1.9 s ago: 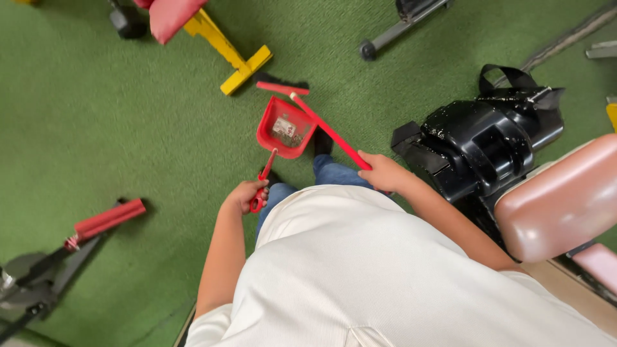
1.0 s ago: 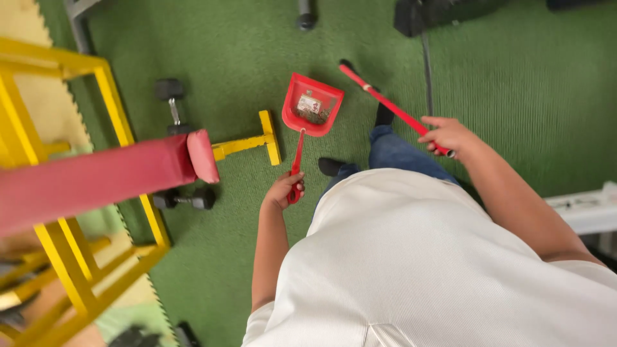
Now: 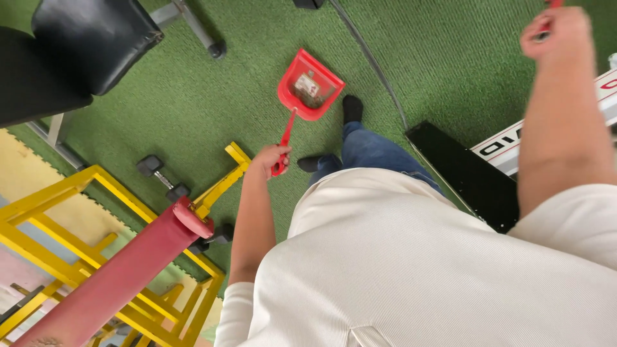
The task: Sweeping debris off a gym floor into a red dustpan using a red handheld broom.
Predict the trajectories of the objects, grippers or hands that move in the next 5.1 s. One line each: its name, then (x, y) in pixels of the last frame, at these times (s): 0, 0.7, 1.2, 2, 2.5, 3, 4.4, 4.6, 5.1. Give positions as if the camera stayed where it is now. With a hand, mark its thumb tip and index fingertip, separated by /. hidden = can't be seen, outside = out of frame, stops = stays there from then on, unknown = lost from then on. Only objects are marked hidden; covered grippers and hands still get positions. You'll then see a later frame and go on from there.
red long-handled dustpan: (308, 89) (297, 79) (254, 86) (208, 57) (210, 27) (206, 43) (206, 42) (199, 36) outside
red broom with black bristles: (553, 6) (386, 69) (385, 59) outside outside outside outside outside outside
left hand: (290, 148)/(287, 153) (285, 126)/(284, 133) (240, 127)/(237, 132) (213, 111)/(213, 120) (242, 84)/(244, 91) (246, 90)/(250, 96) (246, 80)/(249, 85) (238, 77)/(239, 84) (156, 2)/(162, 9)
right hand: (542, 15)/(543, 16) (444, 105)/(442, 104) (371, 70)/(377, 66) (235, 38)/(237, 35) outside outside outside outside outside

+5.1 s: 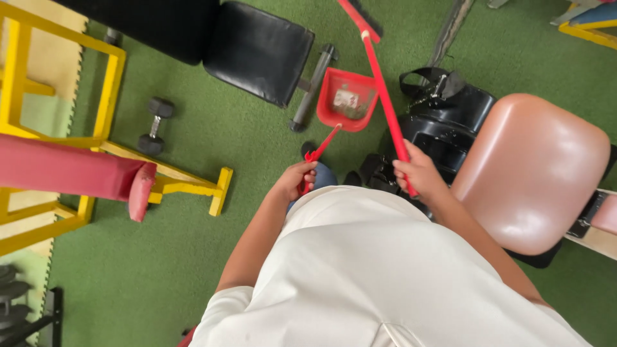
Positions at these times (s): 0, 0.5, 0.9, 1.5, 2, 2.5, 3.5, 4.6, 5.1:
red long-handled dustpan: (346, 103) (373, 25) (378, 10) outside outside outside outside outside outside
red broom with black bristles: (381, 85) (395, 46) (413, 11) outside outside outside outside outside outside
left hand: (313, 162)/(311, 166) (333, 77)/(328, 82) (333, 51)/(329, 54) (358, 25)/(352, 30) (378, 27)/(373, 32) (381, 29)/(377, 34) (380, 18)/(377, 24) outside outside
right hand: (393, 164)/(395, 138) (402, 133)/(413, 106) (395, 91)/(412, 73) (438, 26)/(437, 27) outside outside outside outside outside

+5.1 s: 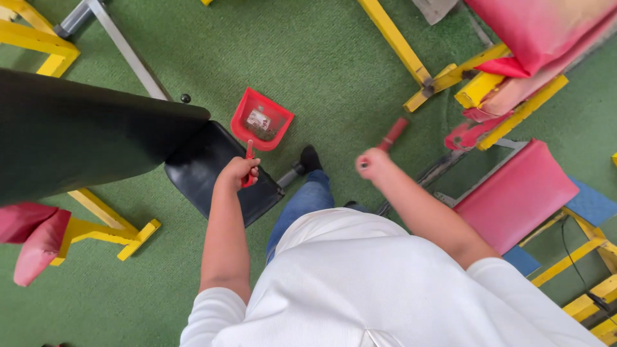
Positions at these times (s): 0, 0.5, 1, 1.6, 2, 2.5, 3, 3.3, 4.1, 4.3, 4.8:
red long-handled dustpan: (260, 122) (244, 111) (246, 84) (238, 50) (230, 23) (227, 28) (227, 54) (227, 55) (231, 67) (238, 72) (264, 102)
red broom with black bristles: (381, 148) (301, 91) (325, 39) outside outside outside (269, 21) outside (268, 7) outside (295, 50)
left hand: (259, 159)/(255, 165) (244, 141)/(241, 147) (252, 126)/(250, 132) (249, 91)/(248, 98) (256, 70)/(254, 75) (248, 74)/(249, 80) (248, 87)/(250, 93) (242, 89)/(241, 89) (254, 93)/(256, 96) (263, 88)/(266, 92) (291, 106)/(296, 116)
right hand: (360, 161)/(362, 161) (353, 119)/(346, 114) (329, 71)/(332, 71) outside (327, 5)/(322, 1) outside (317, 26)/(307, 24) outside outside outside (335, 34)/(325, 32)

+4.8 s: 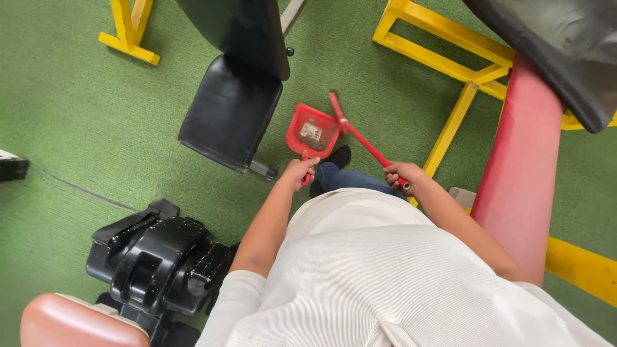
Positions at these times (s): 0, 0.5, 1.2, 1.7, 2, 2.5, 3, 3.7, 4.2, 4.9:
red long-handled dustpan: (312, 133) (300, 117) (304, 53) (302, 50) (300, 47) (302, 72) (291, 99) (287, 160) (286, 174) (300, 218)
red broom with black bristles: (363, 142) (361, 83) outside (347, 46) outside (341, 34) outside (305, 116) (341, 67) (310, 141)
left hand: (318, 157)/(312, 165) (300, 146)/(296, 153) (308, 98)/(308, 104) (307, 88)/(306, 94) (299, 74)/(299, 77) (312, 97)/(312, 100) (321, 144)/(319, 147) (320, 183)/(321, 189) (321, 207)/(324, 212) (340, 239)/(342, 241)
right hand: (388, 169)/(386, 160) (381, 126)/(378, 126) outside (388, 57)/(379, 51) outside (371, 51)/(366, 51) outside (337, 131)/(334, 128) (383, 46)/(381, 46) (350, 133)/(345, 133)

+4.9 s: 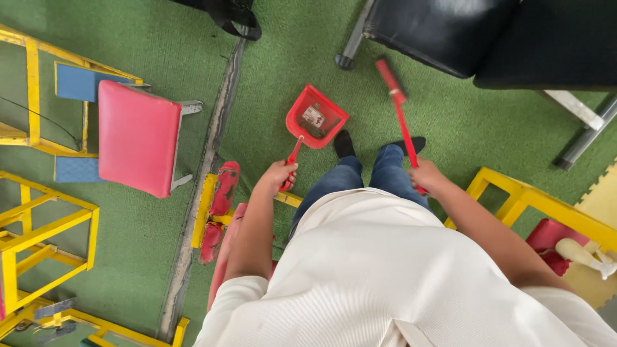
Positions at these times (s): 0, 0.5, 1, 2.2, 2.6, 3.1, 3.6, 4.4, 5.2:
red long-handled dustpan: (315, 119) (273, 124) (246, 107) (248, 94) (252, 103) (256, 125) (222, 118) (189, 92) (195, 103)
red broom with black bristles: (404, 127) (338, 98) outside outside (287, 50) (207, 108) (177, 49) (179, 25) (158, 22)
left hand: (297, 164)/(294, 166) (274, 170)/(274, 172) (260, 155)/(262, 159) (266, 134)/(270, 142) (277, 132)/(281, 140) (292, 145)/(294, 150) (259, 140)/(263, 143) (224, 98)/(227, 104) (235, 99)/(239, 101)
right hand: (412, 172)/(410, 165) (399, 135)/(391, 114) outside outside (310, 61)/(312, 59) (255, 72)/(250, 73) (200, 23)/(201, 24) outside outside

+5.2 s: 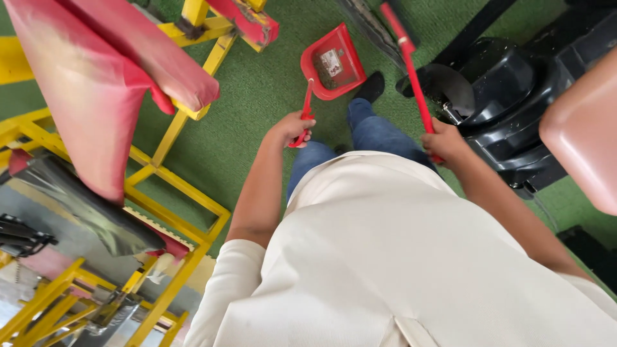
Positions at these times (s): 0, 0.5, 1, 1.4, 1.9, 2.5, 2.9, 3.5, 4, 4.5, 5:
red long-handled dustpan: (331, 66) (268, 114) (222, 154) (216, 161) (209, 185) (168, 223) (157, 231) (131, 235) (113, 224) (111, 223) (117, 234)
red broom with black bristles: (415, 85) (318, 73) (277, 126) (251, 157) (310, 74) (256, 123) (179, 217) (191, 152) (125, 221) (172, 174) (147, 222)
left hand: (315, 124)/(313, 122) (257, 168)/(257, 170) (245, 181)/(243, 185) (239, 179)/(241, 181) (214, 225)/(217, 227) (179, 242)/(181, 246) (168, 246)/(169, 251) (143, 248)/(144, 251) (123, 231)/(124, 234) (130, 250)/(133, 255) (131, 246)/(132, 247)
right hand: (424, 137)/(425, 121) (361, 112)/(361, 86) (302, 157)/(301, 150) (298, 168)/(296, 160) (333, 55)/(334, 64) (262, 129)/(264, 127) (197, 218)/(198, 218) (190, 149)/(191, 150) (140, 223)/(142, 220) (180, 182)/(184, 179) (168, 239)/(169, 234)

